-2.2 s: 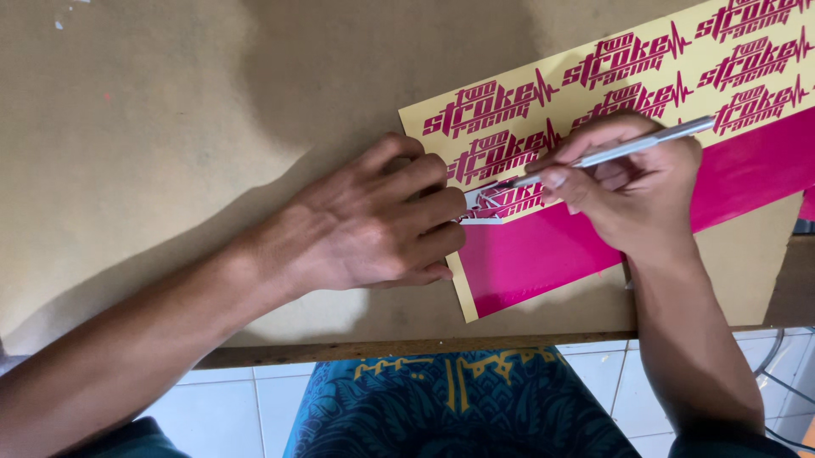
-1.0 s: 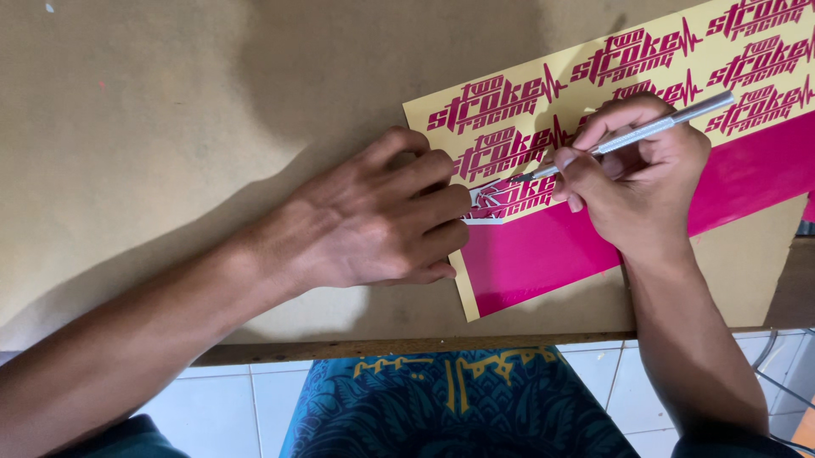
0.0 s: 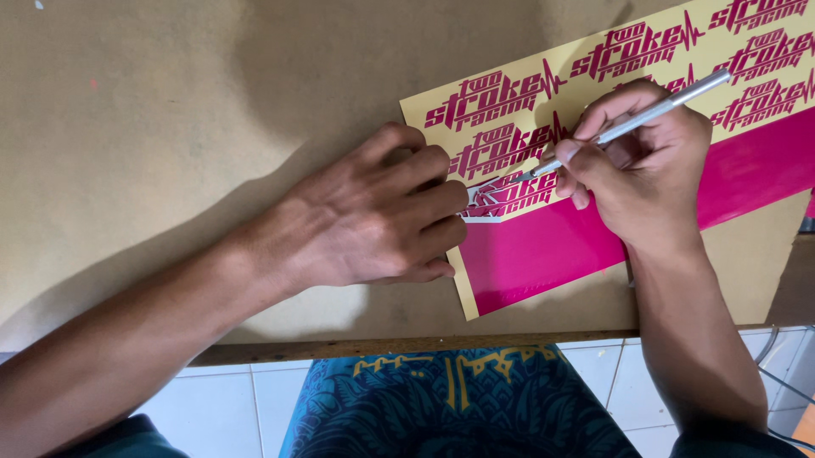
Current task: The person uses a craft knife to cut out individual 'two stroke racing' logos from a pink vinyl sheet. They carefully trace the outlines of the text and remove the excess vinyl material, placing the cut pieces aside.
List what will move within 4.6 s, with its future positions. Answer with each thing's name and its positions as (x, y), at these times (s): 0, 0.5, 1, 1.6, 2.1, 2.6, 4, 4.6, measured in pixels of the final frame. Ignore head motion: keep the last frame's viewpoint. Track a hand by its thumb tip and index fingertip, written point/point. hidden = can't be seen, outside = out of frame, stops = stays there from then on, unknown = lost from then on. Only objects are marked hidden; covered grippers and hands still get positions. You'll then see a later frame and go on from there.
silver craft knife: (620, 130) (632, 130) (557, 184) (538, 181) (545, 196) (559, 200) (641, 124) (662, 126)
pink and white excess vinyl strip: (484, 204) (486, 202) (490, 201) (490, 203) (487, 203) (489, 205) (468, 204) (468, 206)
left hand: (467, 239)/(427, 227) (468, 237)/(430, 226) (467, 234)/(433, 228) (465, 234)/(426, 231) (463, 237)/(430, 226) (465, 234)/(428, 228) (447, 235)/(427, 236) (445, 244)/(407, 246)
right hand: (557, 133)/(580, 137) (579, 134)/(595, 135) (510, 184)/(519, 175) (504, 169)/(511, 182) (497, 195)/(512, 189) (512, 214)/(528, 199) (586, 122)/(611, 110) (602, 130)/(619, 120)

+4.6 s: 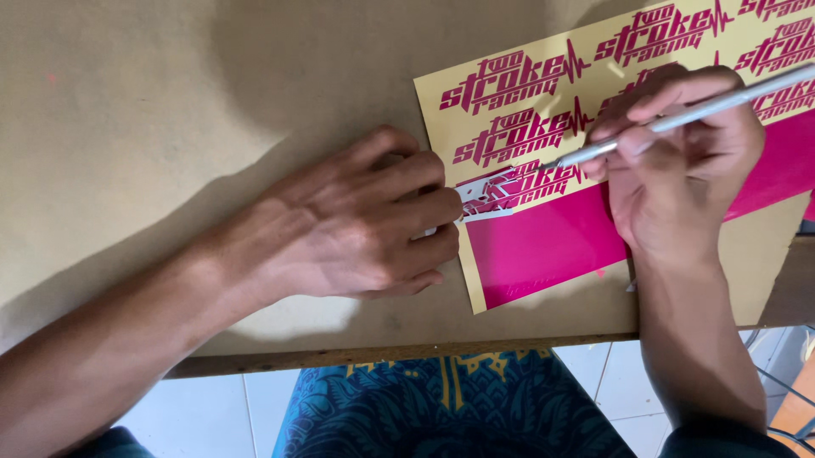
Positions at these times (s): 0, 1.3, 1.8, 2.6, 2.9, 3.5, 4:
silver craft knife: (681, 118) (653, 124) (652, 121) (652, 121) (652, 122) (648, 122) (637, 128)
left hand: (458, 237)/(418, 238) (448, 200)/(421, 226) (453, 206)/(418, 230) (451, 202)/(421, 227) (451, 197)/(420, 228) (455, 212)/(427, 234) (457, 208)/(423, 238)
right hand: (619, 121)/(636, 112) (597, 123)/(621, 122) (599, 121)/(629, 119) (597, 120)/(627, 118) (601, 120)/(629, 118) (591, 119)/(619, 120) (583, 124)/(610, 121)

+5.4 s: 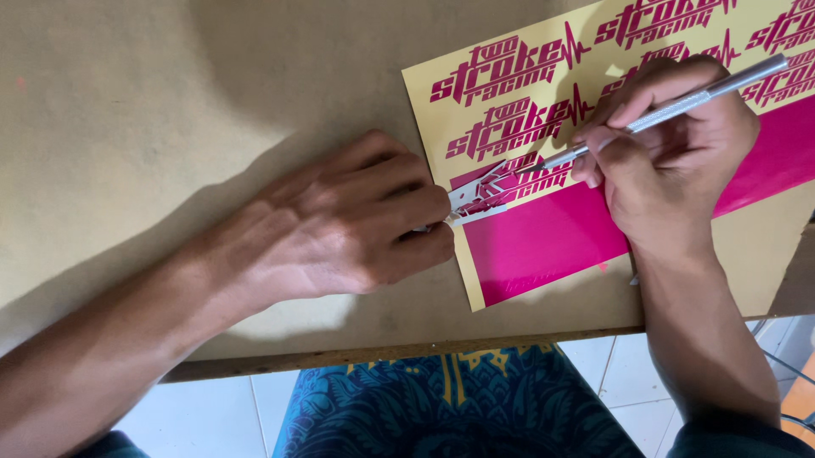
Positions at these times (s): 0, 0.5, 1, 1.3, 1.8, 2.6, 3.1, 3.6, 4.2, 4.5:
silver craft knife: (649, 120) (644, 116) (641, 121) (635, 117) (632, 118) (653, 125) (674, 121) (647, 132) (644, 131) (638, 136)
pink and white excess vinyl strip: (474, 197) (473, 197) (470, 195) (468, 195) (463, 193) (463, 186) stops
left hand: (445, 203)/(415, 234) (447, 200)/(413, 232) (447, 195)/(416, 227) (446, 193)/(413, 221) (432, 194)/(415, 213) (428, 185)/(407, 201) (426, 180)/(404, 199) (424, 177)/(401, 195) (423, 174)/(399, 197) (427, 181)/(402, 200)
right hand: (590, 112)/(620, 116) (599, 116)/(615, 114) (576, 120)/(608, 120) (573, 121)/(607, 114) (576, 122)/(607, 110) (583, 122)/(619, 122) (565, 138)/(638, 121) (550, 150)/(604, 136) (546, 152)/(600, 136) (537, 157)/(594, 140)

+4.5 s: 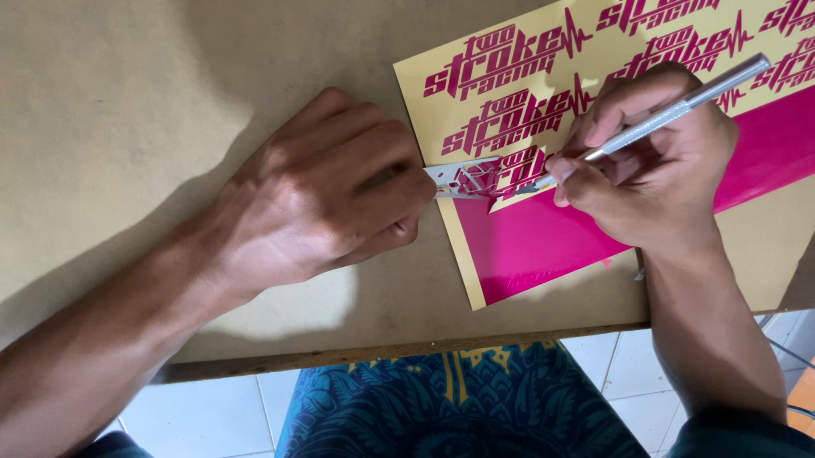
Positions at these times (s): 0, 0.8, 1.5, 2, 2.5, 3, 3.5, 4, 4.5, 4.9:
silver craft knife: (642, 129) (644, 126) (637, 127) (650, 119) (649, 120) (658, 111) (632, 109) (601, 132) (651, 99) (637, 105)
left hand: (424, 178)/(398, 198) (422, 172)/(397, 196) (416, 163)/(395, 193) (418, 163)/(395, 195) (422, 168)/(397, 196) (425, 169)/(397, 194) (404, 185)/(399, 208) (415, 187)/(402, 199) (396, 180)/(408, 183) (397, 189)/(399, 202)
right hand: (538, 151)/(596, 133) (541, 149)/(597, 131) (539, 152)/(589, 131) (553, 140)/(604, 123) (538, 145)/(598, 126) (555, 140)/(613, 118) (547, 133)/(598, 112) (523, 157)/(563, 140) (570, 121)/(618, 106) (546, 122)/(602, 111)

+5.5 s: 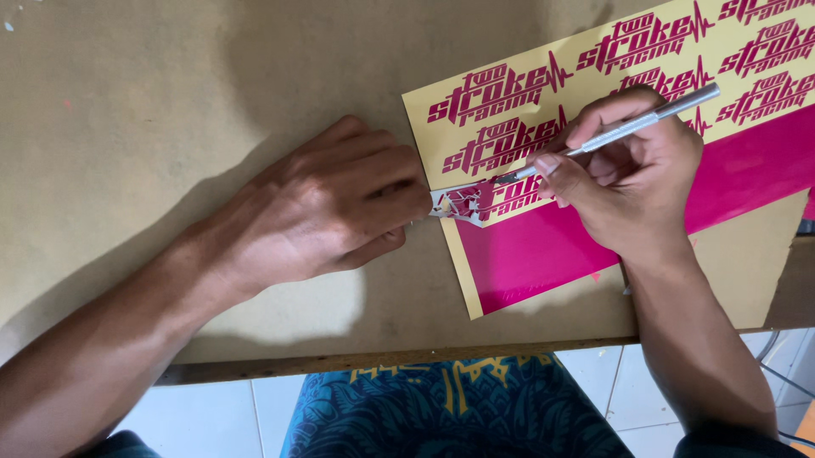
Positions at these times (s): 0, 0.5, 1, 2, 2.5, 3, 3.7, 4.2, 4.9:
silver craft knife: (606, 136) (633, 127) (610, 144) (600, 144) (613, 141) (625, 131) (608, 135) (587, 148) (573, 149)
pink and white excess vinyl strip: (455, 204) (457, 203) (450, 202) (447, 201) (442, 201) (427, 194) (404, 187) (397, 196) (391, 199)
left hand: (407, 203)/(412, 210) (401, 198)/(406, 211) (399, 190)/(407, 199) (400, 194)/(396, 199) (376, 177)/(392, 191) (370, 180)/(385, 185) (358, 173)/(352, 181) (347, 193)/(347, 198) (328, 193)/(343, 197)
right hand: (531, 153)/(575, 142) (578, 136)/(613, 128) (534, 157)/(579, 146) (532, 157)/(572, 149) (544, 161)/(582, 147) (558, 147)/(598, 131) (536, 150)/(579, 136) (516, 158)/(555, 151) (504, 163)/(542, 157)

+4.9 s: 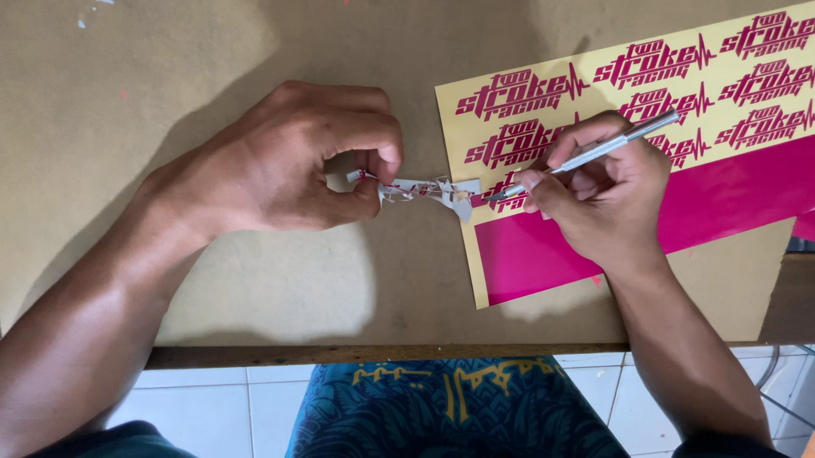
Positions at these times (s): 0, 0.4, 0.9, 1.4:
silver craft knife: (585, 158) (580, 158) (616, 136) (619, 124)
pink and white excess vinyl strip: (420, 190) (420, 187) (404, 165) (363, 151)
left hand: (362, 182)/(378, 185) (368, 176)/(381, 179) (344, 152)/(361, 145) (333, 186)/(325, 179)
right hand: (520, 169)/(555, 163) (518, 171)/(550, 166) (565, 142)/(597, 139) (570, 130)/(598, 125)

